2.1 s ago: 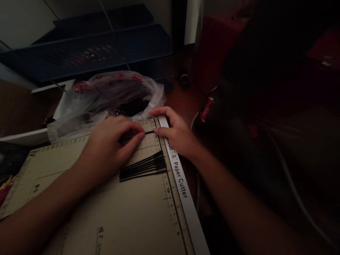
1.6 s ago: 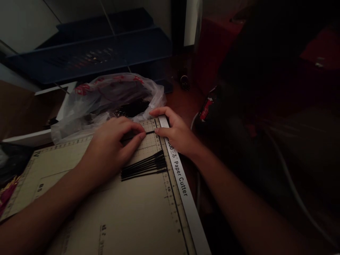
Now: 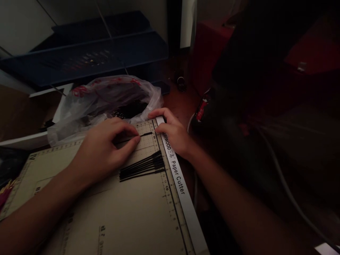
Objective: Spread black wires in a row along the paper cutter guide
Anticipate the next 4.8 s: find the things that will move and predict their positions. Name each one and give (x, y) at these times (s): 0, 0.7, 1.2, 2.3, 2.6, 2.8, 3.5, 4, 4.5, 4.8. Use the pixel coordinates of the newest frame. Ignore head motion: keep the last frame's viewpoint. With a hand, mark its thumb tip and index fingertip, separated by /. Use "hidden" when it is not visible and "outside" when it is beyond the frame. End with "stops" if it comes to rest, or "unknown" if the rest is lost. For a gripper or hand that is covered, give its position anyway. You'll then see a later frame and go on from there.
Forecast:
thin black wire: hidden hidden hidden hidden hidden hidden (151, 154) (146, 145) stops
left hand: (140, 136)/(137, 137) (138, 134)/(136, 136) (139, 133)/(137, 134) (138, 133)/(137, 131) (138, 134)/(137, 130) (146, 147)/(146, 146) (149, 154)/(150, 157) (143, 145)/(143, 147) (142, 143)/(142, 145) (141, 144)/(142, 145)
right hand: (156, 128)/(151, 116) (156, 127)/(151, 116) (156, 127)/(151, 116) (156, 126)/(151, 116) (156, 126)/(151, 116) (156, 126)/(151, 117) (156, 127)/(151, 117) (156, 126)/(151, 117) (154, 130)/(150, 117) (145, 140)/(145, 115)

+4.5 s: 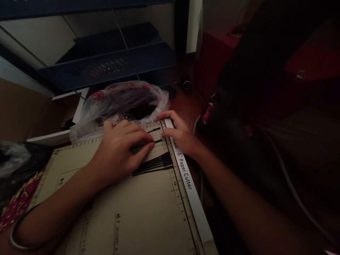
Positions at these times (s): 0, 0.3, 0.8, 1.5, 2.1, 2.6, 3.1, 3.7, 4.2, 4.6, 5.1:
left hand: (152, 142)/(151, 143) (151, 142)/(152, 143) (152, 141)/(151, 144) (152, 141)/(150, 144) (140, 129)/(146, 137) (150, 140)/(150, 142) (150, 139)/(149, 141) stops
right hand: (162, 130)/(158, 118) (154, 139)/(154, 116) (153, 139)/(154, 115) (153, 139)/(154, 115) (155, 131)/(154, 117) (163, 135)/(155, 117) (162, 136)/(154, 116) (162, 136)/(154, 115) (161, 136)/(154, 115) (162, 136)/(153, 117) (162, 132)/(155, 116)

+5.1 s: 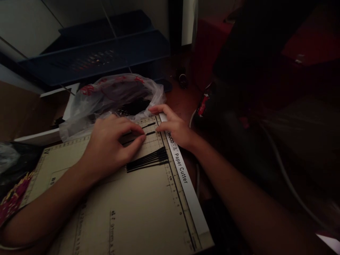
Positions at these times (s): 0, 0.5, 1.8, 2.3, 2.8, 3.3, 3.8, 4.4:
thin black wire: (148, 134) (148, 133) (148, 133) (149, 129) (149, 127) (149, 128) stops
left hand: (144, 135)/(142, 136) (144, 134)/(142, 136) (144, 134)/(143, 136) (145, 130)/(142, 133) (145, 128)/(143, 131) (145, 129)/(143, 132) (145, 129)/(143, 131) (151, 150)/(151, 152)
right hand: (157, 127)/(149, 111) (157, 131)/(148, 110) (157, 129)/(148, 113) (159, 120)/(149, 110) stops

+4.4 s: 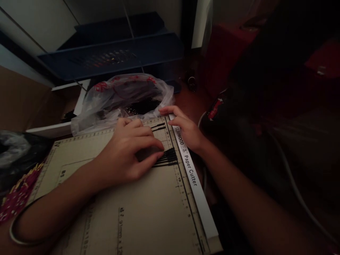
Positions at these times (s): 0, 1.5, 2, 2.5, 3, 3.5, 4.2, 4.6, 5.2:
thin black wire: (165, 151) (156, 134) stops
left hand: (161, 150)/(161, 152) (151, 135)/(149, 138) (152, 136)/(152, 138) (153, 136)/(153, 139) (153, 137)/(151, 139) (153, 137)/(150, 140) (154, 136)/(152, 139) (156, 135)/(155, 138) (154, 136)/(151, 137)
right hand: (168, 121)/(160, 113) (163, 132)/(159, 111) (161, 134)/(159, 110) (160, 135)/(159, 110) (167, 132)/(159, 110) (167, 133)/(158, 110) (167, 133)/(159, 110) (166, 133)/(158, 109) (169, 131)/(159, 109)

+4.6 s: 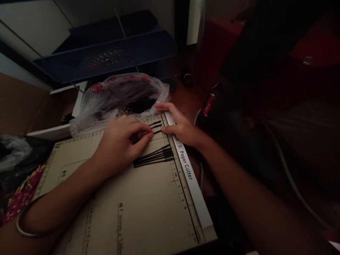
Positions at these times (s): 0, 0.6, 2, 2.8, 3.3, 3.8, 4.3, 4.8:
right hand: (162, 130)/(154, 107) (165, 128)/(155, 107) (162, 121)/(154, 107) (164, 129)/(154, 107) (163, 130)/(153, 107) (164, 129)/(155, 106) (165, 117)/(157, 105) (164, 117)/(156, 105)

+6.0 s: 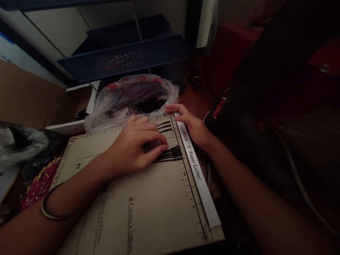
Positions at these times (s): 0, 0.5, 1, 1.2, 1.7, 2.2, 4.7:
thin black wire: (170, 148) (169, 142) (166, 136) (166, 135) stops
left hand: (167, 145)/(165, 148) (167, 143)/(164, 147) (163, 137)/(161, 140) (162, 136)/(159, 139) (160, 135)/(157, 137) (162, 134)/(158, 137) (163, 133)/(159, 135)
right hand: (175, 117)/(166, 109) (174, 117)/(166, 110) (174, 132)/(165, 109) stops

